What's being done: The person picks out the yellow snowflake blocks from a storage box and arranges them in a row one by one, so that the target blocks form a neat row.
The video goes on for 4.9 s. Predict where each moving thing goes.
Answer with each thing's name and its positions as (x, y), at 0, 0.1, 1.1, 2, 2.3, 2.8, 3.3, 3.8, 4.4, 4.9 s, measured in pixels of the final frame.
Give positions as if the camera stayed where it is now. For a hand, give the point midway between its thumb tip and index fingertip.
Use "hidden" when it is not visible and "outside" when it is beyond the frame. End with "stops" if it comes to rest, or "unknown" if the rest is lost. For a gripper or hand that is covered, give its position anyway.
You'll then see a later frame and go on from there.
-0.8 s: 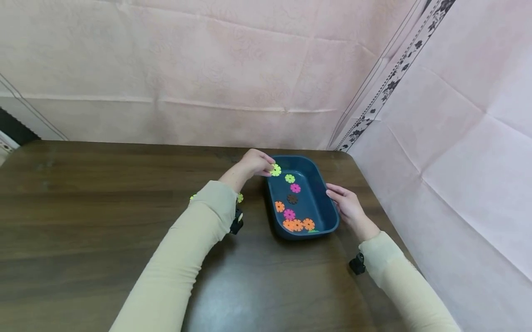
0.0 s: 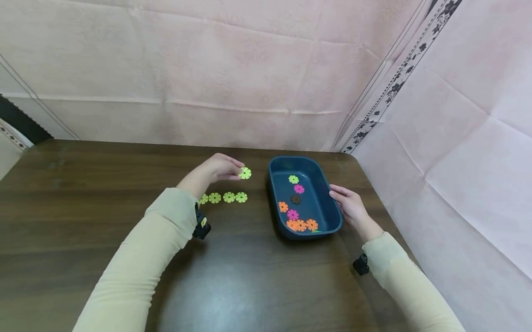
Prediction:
yellow snowflake block: (245, 172) (238, 175) (191, 192) (188, 199) stops
left hand: (241, 170) (235, 172) (189, 189) (186, 196) (189, 187) (237, 161) (290, 159) (293, 170) (295, 183) (290, 189)

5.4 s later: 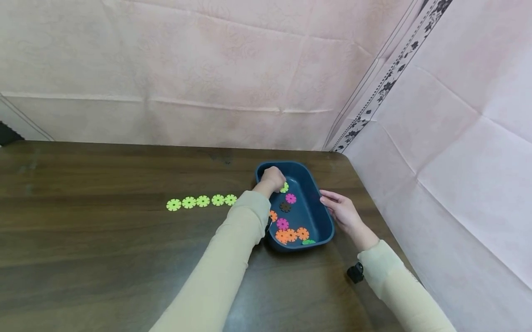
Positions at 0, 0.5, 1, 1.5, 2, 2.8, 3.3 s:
yellow snowflake block: (284, 187) (285, 176) (252, 160) (203, 171) (166, 187) (157, 207) (158, 208)
left hand: (282, 183) (281, 172) (248, 157) (199, 167) (164, 183) (157, 201) (157, 203)

